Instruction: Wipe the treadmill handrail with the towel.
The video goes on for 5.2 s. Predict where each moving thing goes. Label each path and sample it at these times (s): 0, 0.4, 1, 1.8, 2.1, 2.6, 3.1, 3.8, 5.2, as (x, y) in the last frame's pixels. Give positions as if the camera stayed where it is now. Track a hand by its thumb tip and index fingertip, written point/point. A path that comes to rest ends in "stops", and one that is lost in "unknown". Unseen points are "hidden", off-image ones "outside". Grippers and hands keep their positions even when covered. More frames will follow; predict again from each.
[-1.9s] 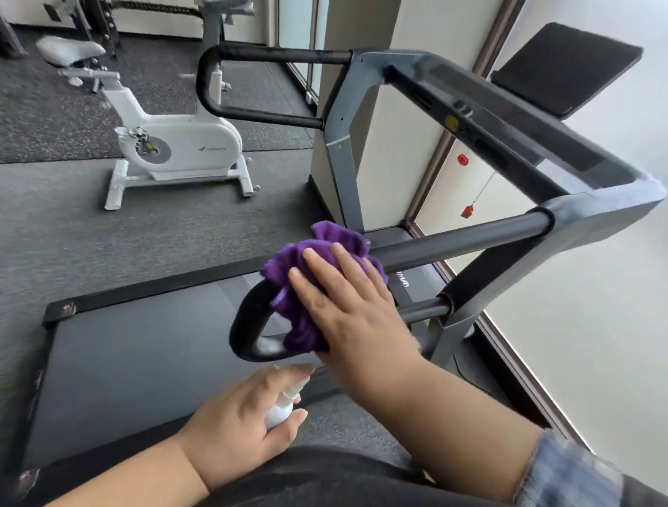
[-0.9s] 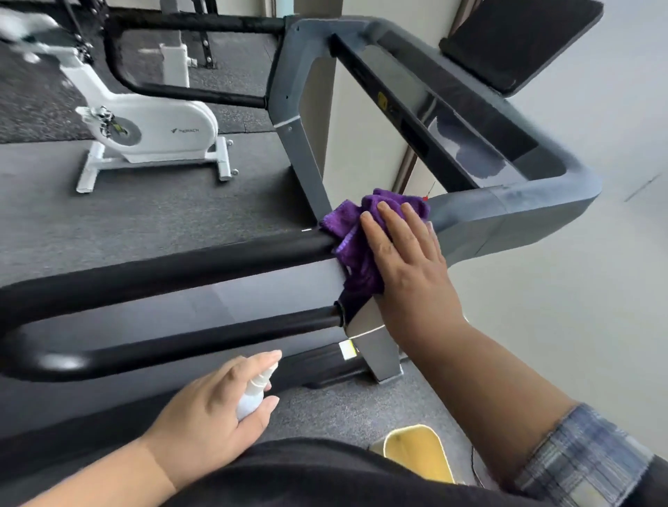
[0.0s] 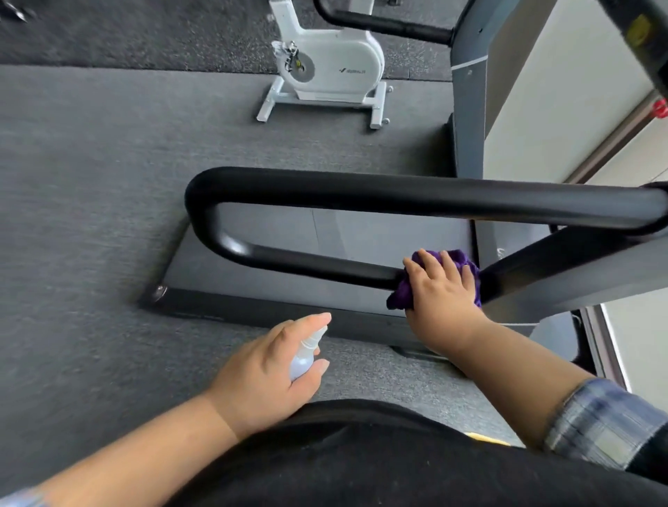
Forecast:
purple towel: (433, 277) (360, 280) (258, 258) (361, 277) (419, 286) (347, 274) (239, 248) (284, 247) (413, 278)
small white spray bottle: (303, 359) (275, 339) (219, 318) (288, 311) (319, 325) (264, 332) (181, 296) (229, 290) (263, 365)
left hand: (323, 365)/(323, 311) (295, 346)/(301, 294) (237, 327)/(246, 283) (304, 323)/(320, 276) (336, 336)/(350, 291) (286, 341)/(287, 290) (203, 309)/(210, 261) (243, 307)/(264, 260) (286, 370)/(283, 319)
right hand: (408, 303)/(408, 254) (342, 296)/(364, 234) (244, 279)/(275, 235) (357, 294)/(372, 251) (412, 306)/(430, 265) (337, 289)/(349, 252) (228, 253)/(247, 224) (290, 278)/(287, 239) (395, 299)/(411, 258)

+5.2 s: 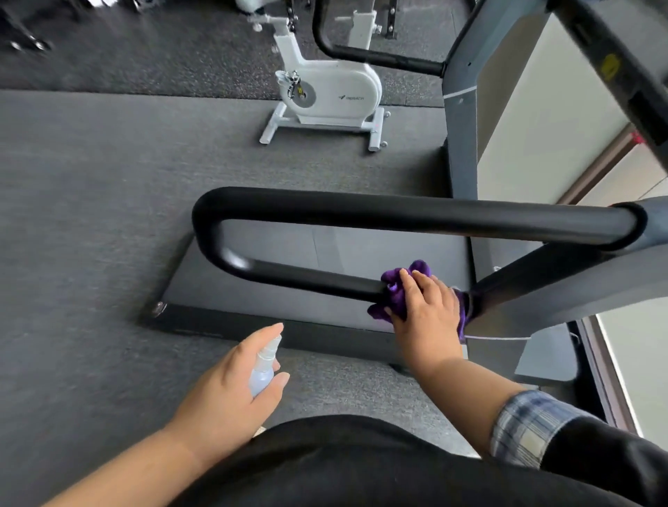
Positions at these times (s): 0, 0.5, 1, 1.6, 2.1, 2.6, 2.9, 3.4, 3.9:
purple towel: (407, 293) (350, 283) (240, 271) (139, 321) (41, 328) outside outside outside outside
small white spray bottle: (262, 374) (165, 371) (49, 365) (63, 329) outside outside outside outside outside
left hand: (284, 380)/(281, 330) (193, 375)/(187, 329) (76, 375)/(74, 332) (102, 329)/(77, 280) outside outside outside outside outside
right hand: (390, 313)/(406, 273) (319, 295)/(344, 263) (220, 271)/(244, 249) (147, 288)/(164, 284) (31, 309)/(37, 305) outside outside outside outside

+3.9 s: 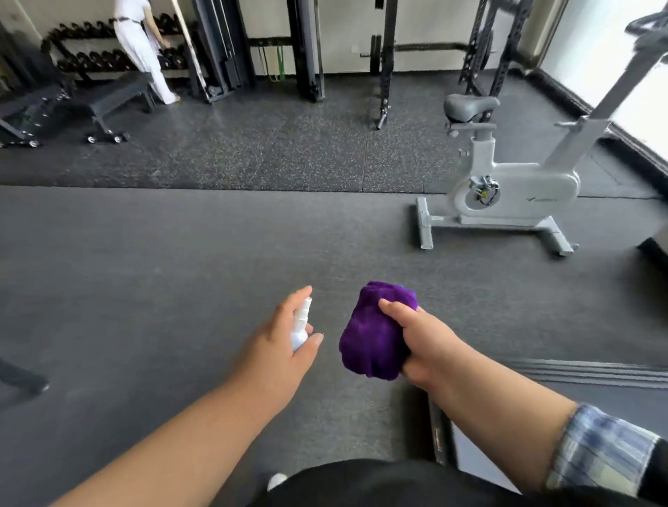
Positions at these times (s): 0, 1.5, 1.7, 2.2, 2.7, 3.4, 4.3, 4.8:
purple towel: (376, 330) (590, 120) (635, 122) outside outside outside outside outside
small white spray bottle: (300, 332) (561, 94) (613, 97) outside outside outside outside outside
left hand: (319, 338)/(314, 294) (559, 110)/(584, 80) (611, 110)/(644, 84) outside outside outside outside outside
right hand: (377, 305)/(379, 302) (604, 115)/(611, 111) (654, 115)/(664, 114) outside outside outside outside outside

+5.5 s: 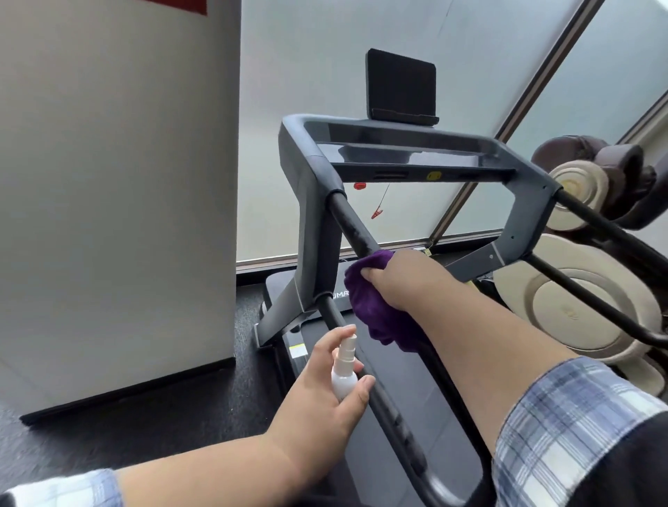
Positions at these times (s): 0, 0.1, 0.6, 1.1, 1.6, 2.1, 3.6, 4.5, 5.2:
purple towel: (378, 298) (367, 282) (325, 222) (335, 229) (330, 222) (340, 214) (408, 335) (474, 491) (486, 484)
small white spray bottle: (344, 381) (329, 350) (295, 289) (291, 281) (271, 280) (269, 263) (375, 432) outside outside
left hand: (373, 384)/(356, 331) (355, 354)/(342, 306) (318, 299)/(315, 256) (309, 290)/(315, 252) (290, 291)/(297, 252) (285, 276)/(293, 238) (399, 459)/(411, 396) outside outside
right hand: (361, 266)/(380, 275) (352, 251)/(370, 260) (331, 208)/(356, 204) (337, 215)/(357, 221) (335, 210)/(350, 211) (345, 207)/(360, 197) (406, 335)/(434, 323) (460, 492)/(515, 468) (486, 480)/(519, 446)

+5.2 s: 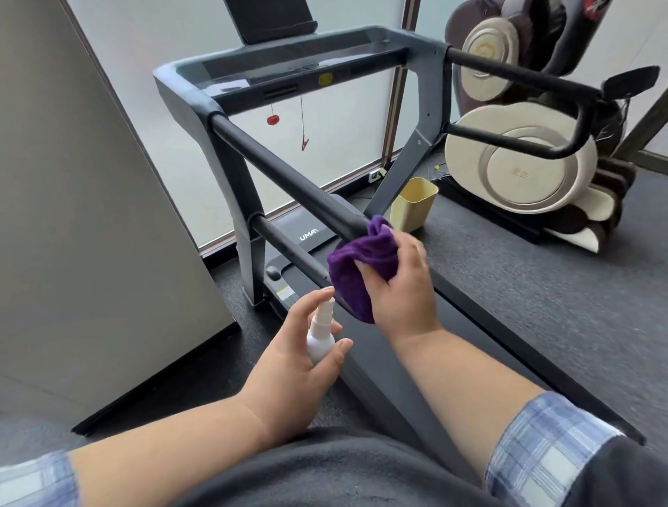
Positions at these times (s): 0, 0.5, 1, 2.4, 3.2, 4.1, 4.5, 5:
purple towel: (363, 267) (308, 216) (242, 158) (287, 196) (369, 308) (347, 249) (286, 198) (237, 160)
small white spray bottle: (320, 343) (279, 283) (191, 213) (267, 260) (314, 337) (287, 280) (240, 238) (188, 210)
left hand: (347, 349)/(335, 297) (306, 286)/(291, 241) (211, 216)/(203, 180) (289, 273)/(287, 227) (339, 346)/(332, 296) (312, 287)/(303, 242) (258, 244)/(258, 207) (208, 215)/(201, 180)
right hand: (360, 262)/(382, 233) (299, 204)/(320, 191) (245, 150)/(264, 141) (283, 187)/(298, 180) (359, 314)/(386, 285) (326, 239)/(348, 219) (295, 191)/(308, 176) (241, 147)/(244, 139)

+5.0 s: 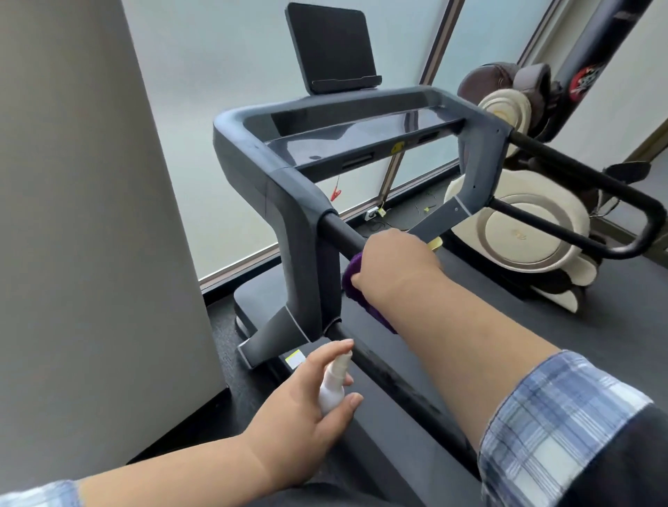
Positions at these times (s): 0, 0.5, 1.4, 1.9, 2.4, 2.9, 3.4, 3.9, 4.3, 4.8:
purple towel: (359, 284) (340, 261) (332, 254) (348, 266) (364, 279) (389, 306) (335, 256) (373, 291) (460, 362) (596, 494)
small white spray bottle: (331, 393) (316, 392) (296, 392) (293, 388) (310, 419) (290, 407) (281, 402) (327, 387) (387, 415) outside
left hand: (357, 398)/(353, 347) (344, 398)/(337, 346) (323, 399)/(318, 348) (320, 397)/(317, 345) (337, 430)/(335, 371) (319, 414)/(315, 359) (307, 414)/(304, 353) (350, 399)/(350, 348) (409, 434)/(415, 376) outside/(539, 479)
right hand: (365, 267)/(375, 259) (326, 251)/(352, 236) (315, 241)/(340, 235) (344, 256)/(359, 247) (345, 260)/(371, 264) (359, 290)/(378, 252) (315, 240)/(340, 214) (374, 283)/(390, 273) (456, 364)/(479, 349) (582, 478)/(589, 439)

